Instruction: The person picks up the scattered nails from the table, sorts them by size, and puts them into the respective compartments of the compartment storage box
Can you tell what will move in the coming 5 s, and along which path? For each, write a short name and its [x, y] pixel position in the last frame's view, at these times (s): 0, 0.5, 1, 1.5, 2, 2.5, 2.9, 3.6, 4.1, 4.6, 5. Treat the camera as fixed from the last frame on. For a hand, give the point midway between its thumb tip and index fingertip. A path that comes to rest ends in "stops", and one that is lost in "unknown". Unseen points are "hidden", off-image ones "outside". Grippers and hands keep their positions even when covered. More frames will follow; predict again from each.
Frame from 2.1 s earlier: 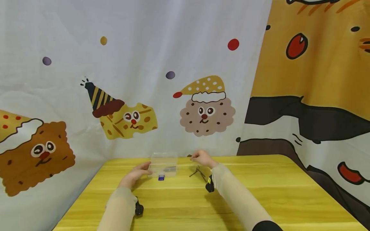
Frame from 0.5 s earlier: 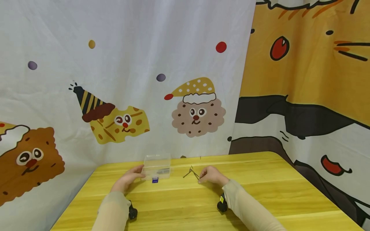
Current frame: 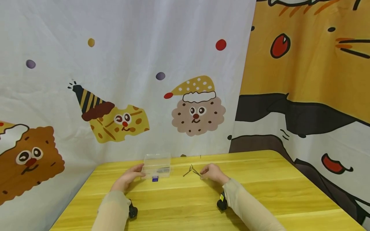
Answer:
long dark nail: [197, 173] [197, 173] [197, 173] [196, 165] [193, 157] [189, 152] [182, 154] [168, 161] [163, 166] [162, 168] hidden
right hand: [201, 177] [202, 178] [202, 176] [201, 169] [199, 157] [196, 152] [187, 154] [173, 158] [168, 164] [167, 165] [170, 162]

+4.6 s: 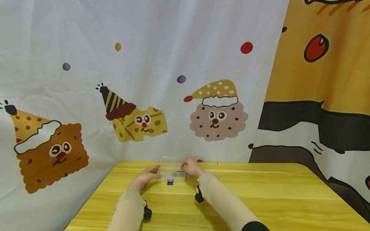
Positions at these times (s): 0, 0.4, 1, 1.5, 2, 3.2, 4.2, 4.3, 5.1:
long dark nail: [214, 177] [214, 177] [214, 177] [214, 177] [214, 177] [211, 178] [208, 172] [209, 168] [203, 159]
right hand: [183, 169] [186, 166] [205, 164] [216, 171] [213, 174] [215, 176] [216, 171] [216, 168] [208, 158]

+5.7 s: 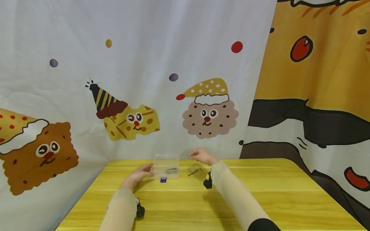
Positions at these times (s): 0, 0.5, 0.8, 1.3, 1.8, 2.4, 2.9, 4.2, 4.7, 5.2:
long dark nail: [184, 159] [177, 162] [173, 164] [172, 167] hidden hidden hidden hidden hidden hidden
right hand: [190, 158] [182, 161] [178, 164] [175, 167] [175, 165] [187, 161] [193, 166] [194, 174] stops

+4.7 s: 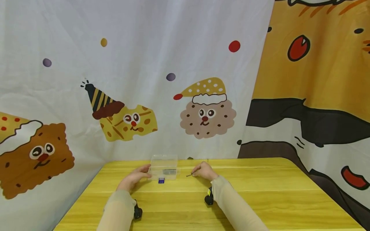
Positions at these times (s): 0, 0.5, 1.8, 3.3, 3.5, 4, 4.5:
dark medium-length nail: [190, 175] [190, 175] [191, 158] [177, 158] [175, 160] [172, 161] [168, 164]
right hand: [192, 175] [192, 175] [193, 159] [180, 159] [178, 160] [175, 162] [172, 164]

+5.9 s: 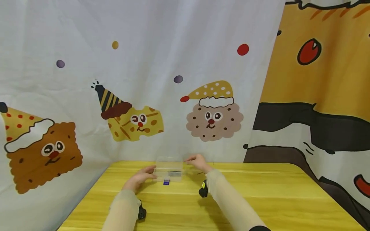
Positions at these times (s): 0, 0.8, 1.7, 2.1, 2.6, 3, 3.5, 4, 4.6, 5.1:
small thin nail: hidden [204, 172] [205, 172] [205, 172] [205, 171] [208, 169] [207, 166] [204, 161] [194, 162] [188, 163]
right hand: [187, 163] [208, 170] [205, 174] [205, 174] [207, 173] [211, 168] [212, 166] [207, 161] [197, 162] [191, 162]

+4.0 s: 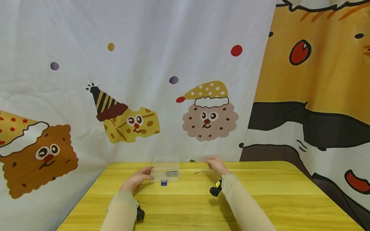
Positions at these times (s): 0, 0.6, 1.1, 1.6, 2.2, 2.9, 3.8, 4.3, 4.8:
small thin nail: [201, 160] [191, 162] [185, 163] [179, 164] [176, 170] [175, 173] hidden hidden hidden
right hand: [204, 161] [194, 162] [188, 162] [182, 165] [177, 172] [177, 174] [208, 158] [212, 162] [211, 164]

